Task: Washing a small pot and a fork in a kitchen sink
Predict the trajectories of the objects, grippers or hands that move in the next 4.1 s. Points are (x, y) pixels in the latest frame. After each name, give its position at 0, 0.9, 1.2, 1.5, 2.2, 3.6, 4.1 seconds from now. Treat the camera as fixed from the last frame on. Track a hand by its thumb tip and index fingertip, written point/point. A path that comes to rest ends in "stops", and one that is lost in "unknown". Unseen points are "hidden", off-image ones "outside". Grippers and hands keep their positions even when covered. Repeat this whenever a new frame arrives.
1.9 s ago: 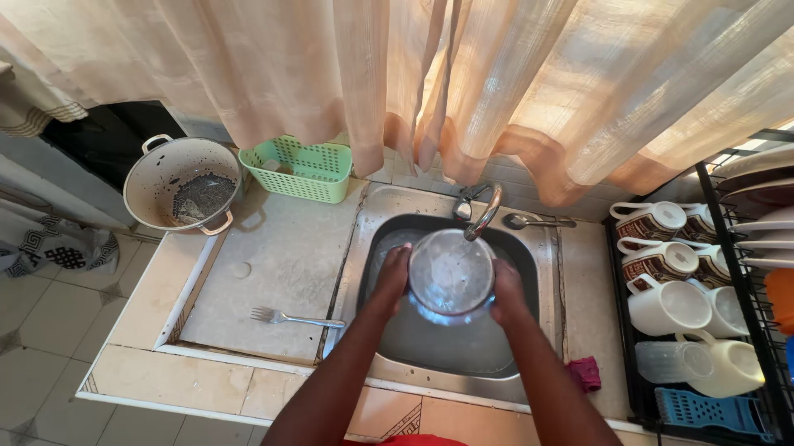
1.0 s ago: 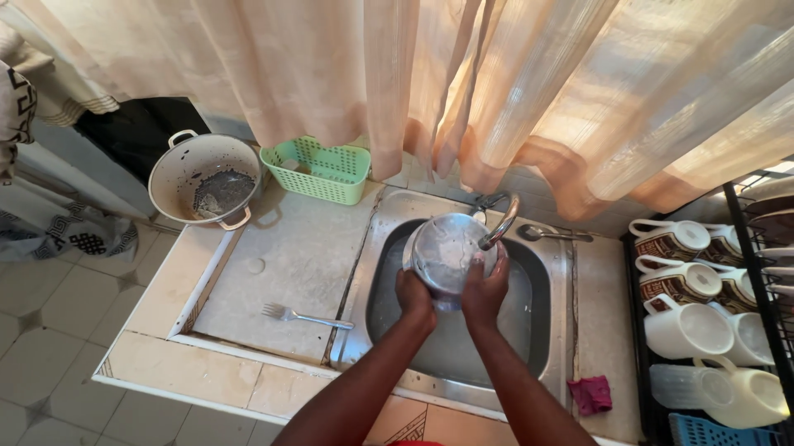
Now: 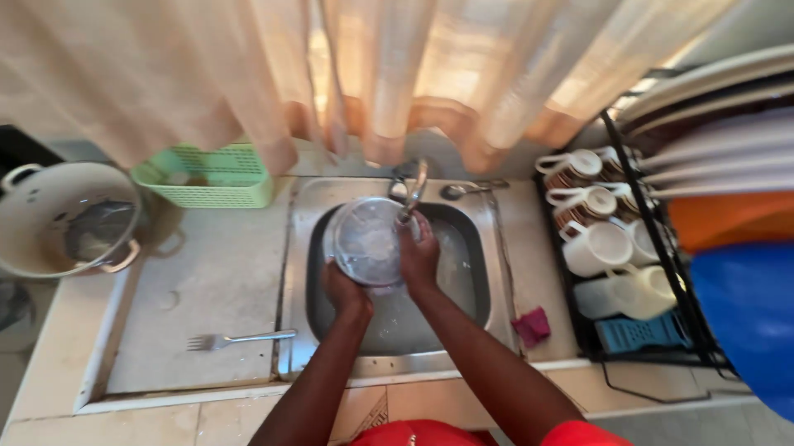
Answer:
small silver metal pot: (371, 243) (395, 244) (399, 250) (399, 252) (397, 246) (390, 274) (378, 242)
left hand: (337, 254)/(345, 252) (358, 258)/(346, 251) (375, 247)/(348, 238) (386, 238)/(361, 240) (342, 249)/(385, 274) (329, 289)/(334, 275) (328, 285)/(328, 277)
right hand: (399, 222)/(409, 213) (434, 229)/(433, 227) (424, 231)/(429, 218) (409, 224)/(416, 208) (422, 224)/(430, 212) (429, 278)/(431, 261) (415, 248)/(420, 232)

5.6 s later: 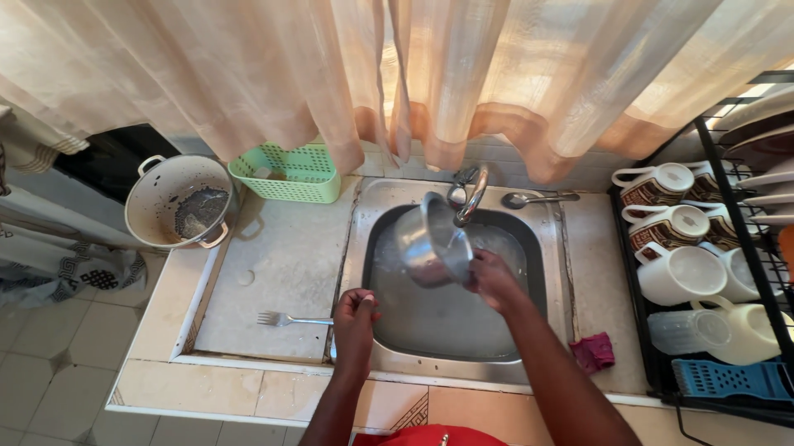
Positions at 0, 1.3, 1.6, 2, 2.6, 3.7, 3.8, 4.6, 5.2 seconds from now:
small silver metal pot: (434, 240) (441, 272) (434, 256) (448, 258) (426, 271) (439, 253) (436, 265) (439, 252) (446, 254)
left hand: (369, 300)/(371, 296) (370, 298)/(373, 293) (391, 295)/(394, 292) (390, 297)/(393, 292) (402, 288)/(375, 267) (410, 261)/(410, 227) (415, 255)/(414, 228) (409, 246)/(404, 224) (414, 258)/(405, 239)
right hand: (460, 263)/(456, 257) (484, 274)/(482, 254) (476, 264)/(478, 247) (489, 269)/(493, 250) (470, 276)/(466, 259) (442, 304)/(432, 299) (450, 309)/(442, 303) (452, 282)/(449, 279) (449, 295)/(445, 295)

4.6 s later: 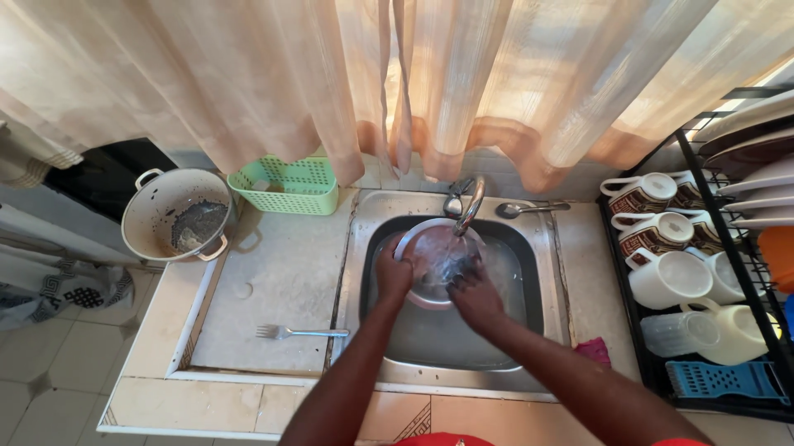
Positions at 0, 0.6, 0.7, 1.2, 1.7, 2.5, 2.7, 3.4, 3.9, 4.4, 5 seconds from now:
small silver metal pot: (439, 261) (446, 264) (456, 269) (465, 274) (466, 268) (466, 273) (443, 265) (436, 270) (462, 276) (441, 258) (449, 270)
left hand: (411, 256)/(405, 234) (415, 268)/(405, 250) (424, 272)/(414, 256) (435, 282)/(426, 254) (434, 277)/(429, 248) (433, 284)/(419, 259) (415, 277)/(399, 253) (406, 285)/(400, 262) (428, 276)/(433, 283) (407, 258)/(416, 268) (420, 265)/(413, 266)
right hand: (453, 292)/(449, 289) (449, 304)/(445, 304) (442, 312)/(439, 312) (449, 316)/(444, 313) (450, 309)/(442, 303) (504, 294)/(519, 271) (501, 302)/(512, 277) (503, 314)/(502, 295) (474, 265)/(492, 246) (462, 235)/(476, 236) (480, 243)/(476, 258)

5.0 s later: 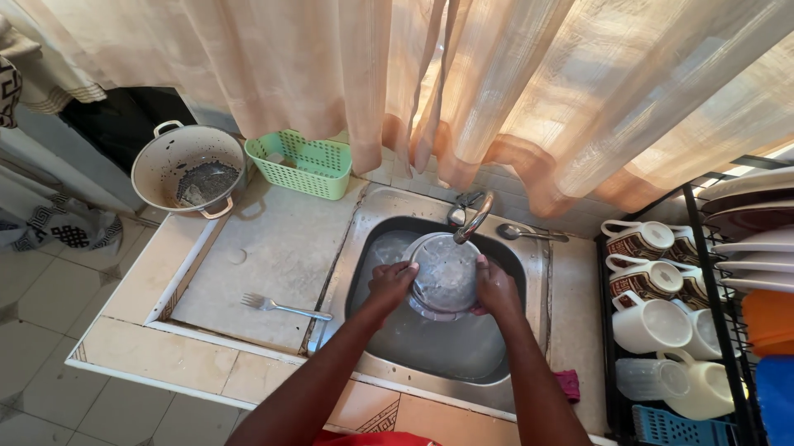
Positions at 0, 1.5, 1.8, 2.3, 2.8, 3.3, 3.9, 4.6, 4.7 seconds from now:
small silver metal pot: (444, 275) (448, 277) (444, 272) (442, 281) (445, 275) (439, 286) (402, 287) (428, 300) (423, 302)
magenta dishcloth: (566, 384) (566, 384) (566, 384) (566, 384) (566, 384) (566, 384) (561, 377) (430, 294) (432, 264)
left hand: (416, 265)/(409, 265) (411, 273)/(414, 266) (408, 268)/(410, 259) (401, 265)/(412, 268) (406, 245)/(415, 250) (407, 251)/(414, 260) (365, 268)/(374, 271) (409, 284)/(421, 295) (409, 286)/(416, 295)
right hand: (480, 254)/(473, 268) (462, 284)/(482, 256) (419, 286)/(431, 256) (417, 248)/(421, 248) (421, 251)/(416, 248) (432, 242)/(436, 244) (546, 381)/(549, 369) (412, 306)/(423, 302) (429, 274)/(431, 276)

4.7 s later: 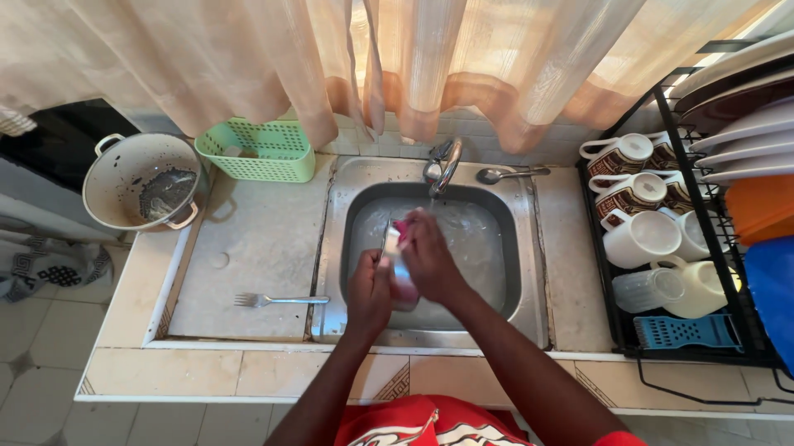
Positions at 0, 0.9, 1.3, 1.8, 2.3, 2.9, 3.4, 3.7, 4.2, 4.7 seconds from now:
small silver metal pot: (403, 270) (383, 274) (385, 265) (380, 280) (371, 265) (365, 271) (370, 269) (373, 270) (411, 276) (421, 243)
magenta dishcloth: (401, 230) (372, 248) (383, 233) (376, 231) (409, 240) (376, 265) (372, 262) (386, 255) (503, 296) (558, 320)
left hand: (385, 257)/(395, 265) (366, 260)/(375, 267) (371, 253)/(382, 261) (358, 272)/(368, 280) (323, 257)/(337, 259) (331, 260)/(344, 259) (335, 251)/(349, 249) (342, 252)/(356, 255) (371, 261)/(379, 258) (379, 235)/(397, 233)
right hand: (404, 241)/(407, 243) (376, 279)/(371, 254) (386, 251)/(386, 228) (372, 236)/(382, 230) (411, 243)/(407, 222) (379, 272)/(369, 242) (378, 271)/(365, 236) (383, 266)/(372, 231) (494, 297)/(486, 307) (489, 265)/(486, 255)

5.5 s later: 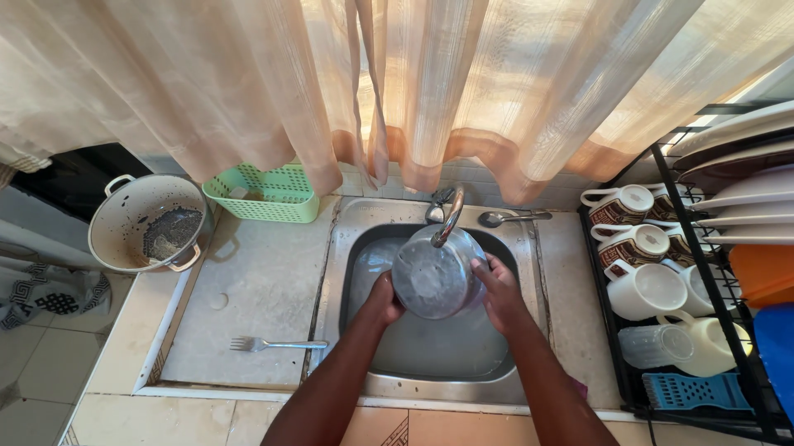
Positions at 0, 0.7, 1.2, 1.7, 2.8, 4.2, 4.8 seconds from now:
small silver metal pot: (438, 271) (433, 273) (418, 265) (428, 274) (418, 286) (426, 267) (421, 295)
left hand: (405, 263)/(417, 265) (408, 257)/(397, 258) (396, 254)/(382, 262) (386, 267)/(391, 268) (384, 253)/(395, 254) (443, 277)/(421, 243) (442, 252)/(422, 268)
right hand: (473, 261)/(472, 254) (459, 234)/(452, 242) (435, 251)/(450, 229) (399, 279)/(403, 247) (404, 274)/(399, 259) (462, 251)/(445, 255) (459, 263)/(444, 272)

